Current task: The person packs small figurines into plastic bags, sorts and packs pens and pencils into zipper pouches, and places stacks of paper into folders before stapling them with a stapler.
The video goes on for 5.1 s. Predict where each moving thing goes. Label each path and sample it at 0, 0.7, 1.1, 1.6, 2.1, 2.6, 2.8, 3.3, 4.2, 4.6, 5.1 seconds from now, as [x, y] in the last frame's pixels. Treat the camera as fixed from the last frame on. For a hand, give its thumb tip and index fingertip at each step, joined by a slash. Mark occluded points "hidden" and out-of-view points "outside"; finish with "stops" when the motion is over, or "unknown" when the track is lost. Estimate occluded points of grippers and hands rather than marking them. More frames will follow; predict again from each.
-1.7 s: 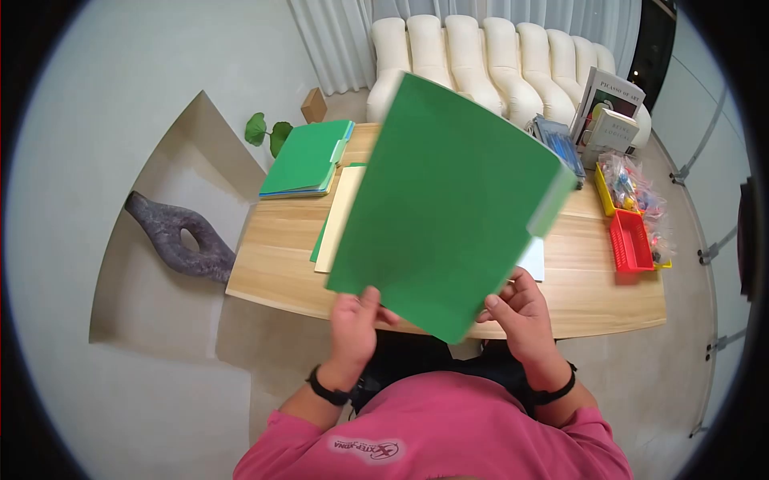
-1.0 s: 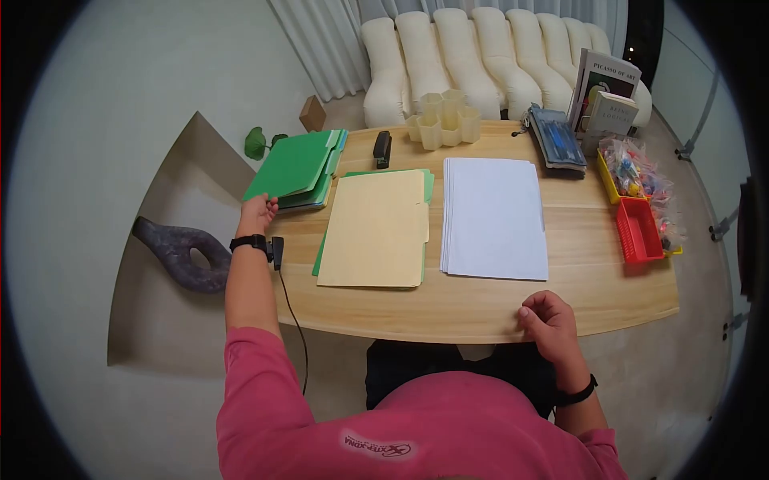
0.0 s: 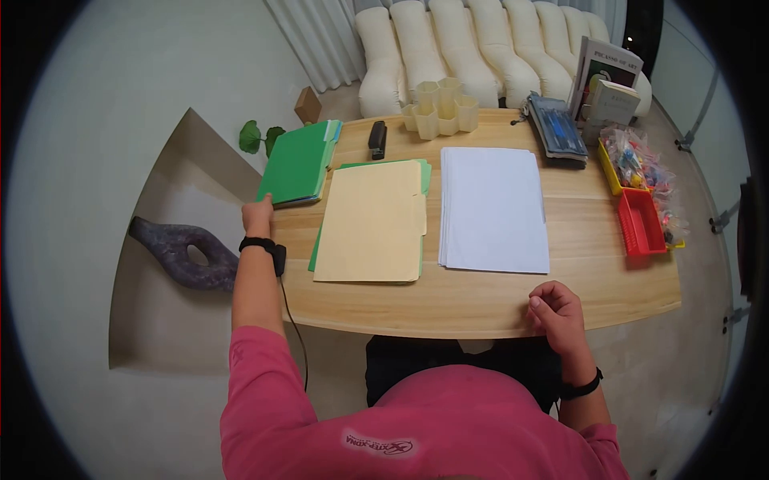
manila file folder: [371, 221] [371, 221] [371, 221] [371, 221] [371, 221] [371, 221] [371, 221] [371, 221] [371, 221] [373, 222] [372, 255]
bundle of white paper: [494, 209] [494, 209] [498, 209] [499, 208] [500, 208] [505, 206] [504, 207] [557, 201] [503, 267] [595, 221] [580, 229]
left hand: [264, 196]/[258, 210] [461, 226]/[443, 206] [469, 226]/[448, 210] [468, 230]/[450, 213] [470, 230]/[453, 216] [466, 225]/[457, 208] [464, 224]/[458, 211] [484, 244]/[487, 229] [449, 281]/[448, 272] [375, 280]/[361, 240] [360, 329]/[355, 295]
right hand: [533, 298]/[534, 298] [537, 284]/[546, 258] [535, 284]/[545, 259] [535, 285]/[545, 259] [536, 285]/[545, 259] [535, 285]/[545, 260] [534, 285]/[544, 260] [579, 249]/[601, 215] [546, 282]/[545, 268] [619, 270]/[616, 256] [603, 272]/[601, 257]

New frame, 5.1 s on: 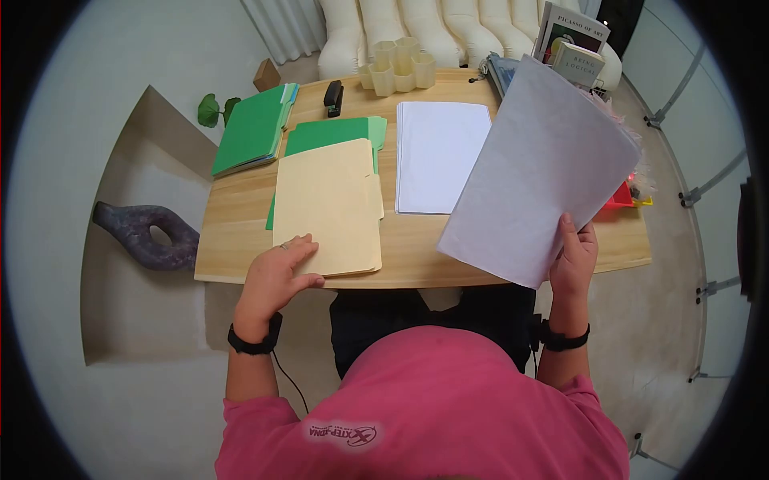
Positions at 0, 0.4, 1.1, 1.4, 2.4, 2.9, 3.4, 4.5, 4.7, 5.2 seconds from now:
manila file folder: [328, 208] [337, 205] [304, 203] [307, 199] [309, 203] [313, 203] [309, 205] stops
bundle of white paper: [541, 174] [491, 181] [372, 187] [378, 183] [378, 189] [377, 193] [377, 193] [374, 200] stops
black stapler: [333, 97] [333, 97] [333, 97] [333, 97] [333, 97] [333, 97] [333, 105] [327, 111] [328, 122] [332, 130]
left hand: [320, 282]/[313, 247] [258, 248]/[266, 242] [270, 239]/[270, 234] [273, 240]/[274, 235] [274, 241]/[274, 235] [274, 243]/[275, 240] [274, 247]/[273, 240] stops
right hand: [568, 215]/[565, 201] [534, 200]/[528, 192] [399, 179]/[406, 183] [403, 172]/[411, 178] [414, 164]/[433, 156] [361, 105]/[378, 102] [319, 91]/[336, 91] [307, 99]/[320, 100] [304, 106]/[319, 108] [307, 118]/[317, 112]

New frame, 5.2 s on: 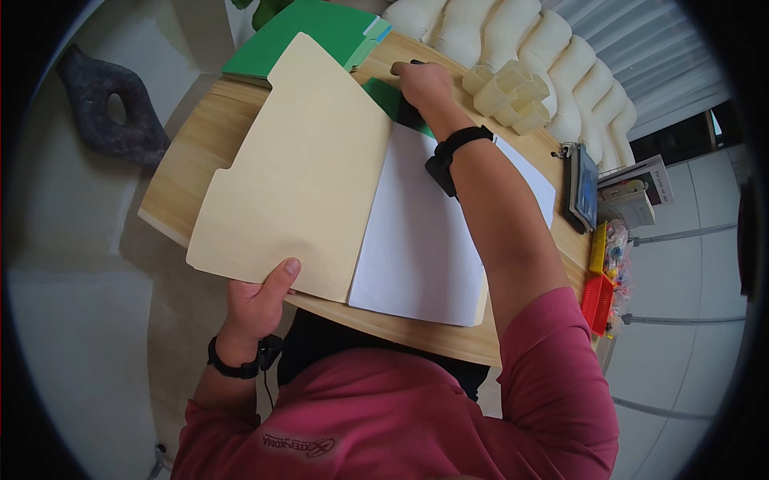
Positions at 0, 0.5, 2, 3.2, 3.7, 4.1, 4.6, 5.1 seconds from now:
manila file folder: [347, 202] [345, 198] [402, 228] [498, 271] [509, 316] [485, 330] [534, 276] outside
bundle of white paper: [419, 230] [427, 225] [443, 236] hidden [565, 279] [467, 298] hidden hidden
black stapler: [410, 110] [439, 79] stops
left hand: [290, 260]/[293, 245] [292, 265]/[294, 244] [366, 308]/[348, 248] [422, 330]/[427, 294] [444, 342]/[456, 323] [439, 341]/[454, 323] [436, 362]/[434, 334] [227, 27]/[223, 31]
right hand: [394, 78]/[405, 78] [438, 48]/[443, 61] [509, 245]/[514, 225] [512, 355]/[541, 314] [558, 364]/[568, 345] [539, 360]/[555, 343] [558, 358]/[564, 335] [540, 334]/[543, 322]

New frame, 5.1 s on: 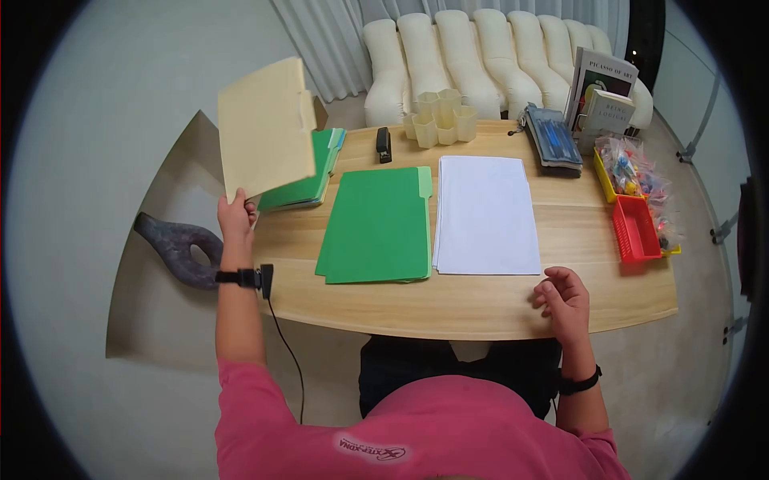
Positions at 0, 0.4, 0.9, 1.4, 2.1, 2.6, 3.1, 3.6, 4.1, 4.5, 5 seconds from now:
manila file folder: [267, 130] [295, 164] [301, 167] stops
bundle of white paper: [487, 215] [487, 215] [487, 215] [487, 215] [487, 215] [487, 215] [490, 215] [489, 215] [498, 209] [512, 209] [488, 262]
left hand: [240, 187]/[240, 189] [261, 190]/[260, 192] [266, 200]/[259, 201] [264, 185]/[249, 187] [470, 252]/[445, 216] [468, 249]/[444, 225] [471, 248]/[447, 224] [469, 246]/[451, 226] [484, 230]/[468, 207] [496, 270]/[490, 228] [449, 277]/[444, 254]
right hand: [543, 284]/[546, 273] [549, 285]/[551, 273] [547, 285]/[549, 274] [548, 285]/[550, 274] [528, 289]/[539, 267] [528, 292]/[538, 274] [529, 292]/[538, 274] [528, 292]/[539, 273] [527, 293]/[540, 271] [553, 268]/[574, 240] [543, 279]/[554, 252]

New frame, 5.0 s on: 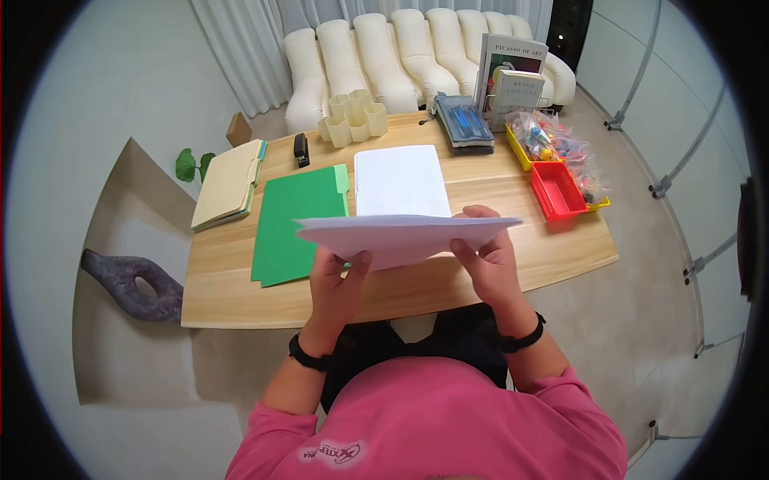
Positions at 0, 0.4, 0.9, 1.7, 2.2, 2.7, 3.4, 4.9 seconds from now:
bundle of white paper: [404, 238] [413, 229] [490, 191] [395, 217] [328, 223] [332, 229] [341, 173] [449, 202]
green file folder: [298, 223] [298, 223] [302, 224] [281, 246] [274, 251] [278, 252] [288, 247] [288, 247]
left hand: [367, 255]/[359, 234] [367, 249]/[368, 233] [316, 281]/[298, 243] [240, 289]/[243, 285] [253, 286]/[251, 281] [255, 289]/[252, 280] [223, 291]/[191, 298] [388, 257]/[383, 244]
right hand: [456, 241]/[462, 215] [461, 238]/[473, 213] [525, 223]/[519, 214] [432, 205]/[426, 196] [348, 206]/[351, 207] [350, 210]/[354, 211] [373, 180]/[367, 176] [492, 244]/[492, 225]

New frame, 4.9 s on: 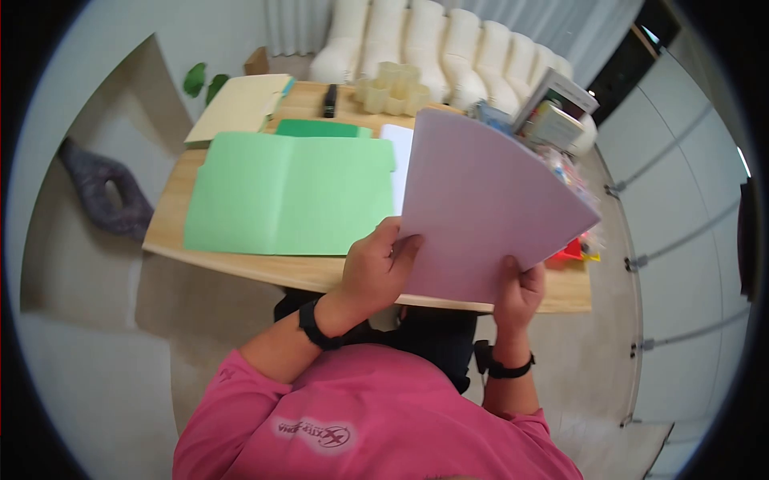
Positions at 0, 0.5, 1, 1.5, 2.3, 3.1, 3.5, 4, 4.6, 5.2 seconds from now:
bundle of white paper: [484, 206] [350, 185] [338, 191] [335, 196] [320, 190] [321, 188] [320, 183] [333, 194] [330, 195] [307, 184]
left hand: [413, 239]/[412, 224] [217, 217]/[192, 201] [197, 208]/[176, 199] [238, 213]/[237, 204] stops
right hand: [510, 259]/[515, 242] [390, 192]/[388, 191] [371, 195]/[374, 197] [370, 193]/[377, 200] [305, 257]/[299, 233] [304, 257]/[301, 234] [304, 238]/[302, 215] [372, 156]/[384, 147] [365, 158]/[380, 139] [328, 250]/[321, 234]

